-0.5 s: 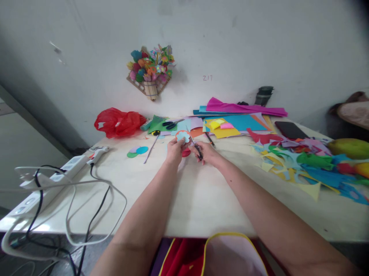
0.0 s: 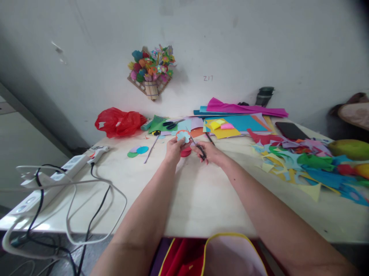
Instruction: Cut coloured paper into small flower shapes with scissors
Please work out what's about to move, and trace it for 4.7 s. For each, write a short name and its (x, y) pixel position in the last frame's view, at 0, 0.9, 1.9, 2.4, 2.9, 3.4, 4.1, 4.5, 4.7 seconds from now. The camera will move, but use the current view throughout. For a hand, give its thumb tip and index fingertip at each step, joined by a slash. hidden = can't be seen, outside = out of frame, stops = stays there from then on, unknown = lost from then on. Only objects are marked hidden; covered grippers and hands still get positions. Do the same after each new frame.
left hand: (188, 137)/(186, 138) (187, 139)/(185, 139) (187, 141)/(186, 141) (188, 141)/(187, 141) (188, 142)/(187, 142) (188, 143)/(187, 145) stops
right hand: (188, 149)/(193, 150) (192, 151)/(195, 152) (195, 151)/(200, 153) (196, 151)/(201, 154) (197, 151)/(202, 154) (199, 153)/(203, 155) (201, 153)/(202, 155) stops

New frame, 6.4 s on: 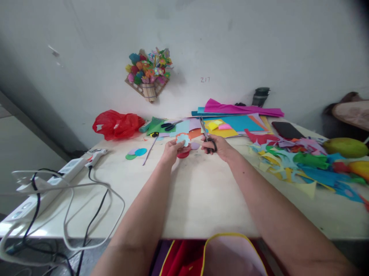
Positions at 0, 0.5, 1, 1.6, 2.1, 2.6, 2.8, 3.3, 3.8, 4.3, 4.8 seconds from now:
black-handled scissors: (207, 138) (204, 137) (204, 136) (201, 140) (208, 144) (212, 150) (210, 149) (208, 149) (207, 149) (204, 148) (203, 148)
light blue and orange paper flower: (183, 140) (190, 141) (192, 142) (191, 148) (183, 144) (182, 145) (183, 145) (189, 147) (189, 147) (190, 145) (191, 143)
left hand: (187, 141)/(186, 142) (194, 143)/(193, 143) (195, 144)/(194, 144) (192, 147)/(188, 150) (185, 142)/(184, 144) (184, 143)/(183, 144) (184, 144)/(185, 145) (190, 145)/(190, 148) (191, 146)/(191, 147) (192, 144)/(191, 145) (193, 142)/(190, 143)
right hand: (200, 144)/(203, 141) (192, 143)/(200, 138) (196, 143)/(200, 137) (193, 148)/(197, 141) (204, 150)/(207, 152) (210, 154)/(210, 157) (208, 154)/(208, 157) (204, 154)/(203, 156) (206, 151)/(203, 155) (201, 151)/(200, 154) (199, 149)/(200, 152)

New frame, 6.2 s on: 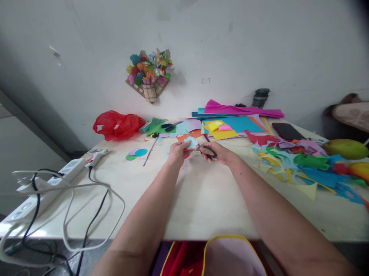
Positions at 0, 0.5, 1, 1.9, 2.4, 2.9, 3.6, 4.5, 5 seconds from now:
light blue and orange paper flower: (191, 143) (190, 143) (189, 143) (187, 144) (188, 145) (189, 145) (189, 145) (186, 148) (185, 150)
left hand: (193, 141)/(189, 142) (192, 140)/(188, 142) (190, 140)/(188, 142) (190, 142)/(187, 144) (191, 144)/(187, 146) (191, 144)/(188, 147) (191, 144)/(189, 146) (188, 147)/(186, 149) (188, 149)/(187, 150)

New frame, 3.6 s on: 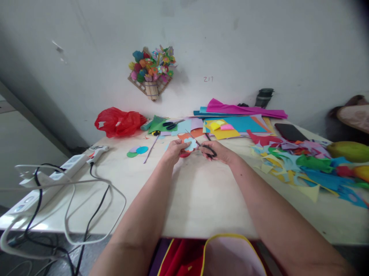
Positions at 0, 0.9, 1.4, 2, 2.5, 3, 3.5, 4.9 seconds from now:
black-handled scissors: (202, 146) (202, 148) (202, 149) (205, 150) (208, 147) (208, 154) stops
light blue and orange paper flower: (190, 144) (188, 146) (186, 149) (187, 151) (191, 150) (194, 152) (197, 156) (194, 144)
left hand: (193, 143)/(191, 145) (189, 146)/(187, 147) (189, 148)/(188, 149) (191, 151)/(188, 153) (195, 150)/(190, 152) (198, 152)/(193, 153) (201, 157)/(196, 158) (199, 148)/(197, 147)
right hand: (196, 149)/(201, 152) (196, 151)/(200, 154) (198, 154)/(201, 155) (201, 154)/(204, 156) (207, 154)/(209, 150) (206, 147)/(205, 150) (196, 153)/(200, 152) (197, 145)/(201, 147)

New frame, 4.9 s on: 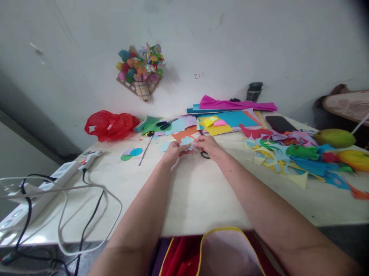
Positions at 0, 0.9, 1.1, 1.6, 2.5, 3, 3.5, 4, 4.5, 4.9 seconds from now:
black-handled scissors: (202, 152) (200, 150) (200, 148) (203, 141) (193, 144) stops
light blue and orange paper flower: (187, 142) (179, 139) stops
left hand: (192, 146)/(191, 145) (185, 140)/(182, 141) (184, 140)/(182, 141) (181, 139)/(180, 138) stops
right hand: (190, 143)/(194, 145) (205, 152)/(203, 148) (207, 152)/(203, 147) (202, 146)/(202, 144) (187, 148)/(193, 150) (184, 146)/(189, 150) (184, 145)/(188, 149) (184, 145)/(188, 149) (185, 148)/(190, 150) (186, 149)/(190, 151)

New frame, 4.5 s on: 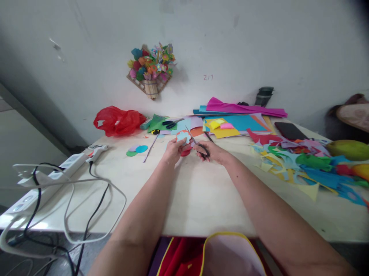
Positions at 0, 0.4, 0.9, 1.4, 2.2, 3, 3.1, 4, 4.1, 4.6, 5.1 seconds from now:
black-handled scissors: (198, 144) (198, 144) (199, 145) (201, 147) (203, 149) stops
left hand: (188, 138)/(187, 137) (188, 139)/(186, 137) (188, 140)/(187, 137) (188, 141)/(187, 139) (188, 144)/(188, 143) stops
right hand: (191, 149)/(196, 151) (192, 150)/(195, 151) (194, 150)/(198, 153) (195, 151)/(198, 154) (199, 153)/(198, 155) (200, 154)/(199, 156) stops

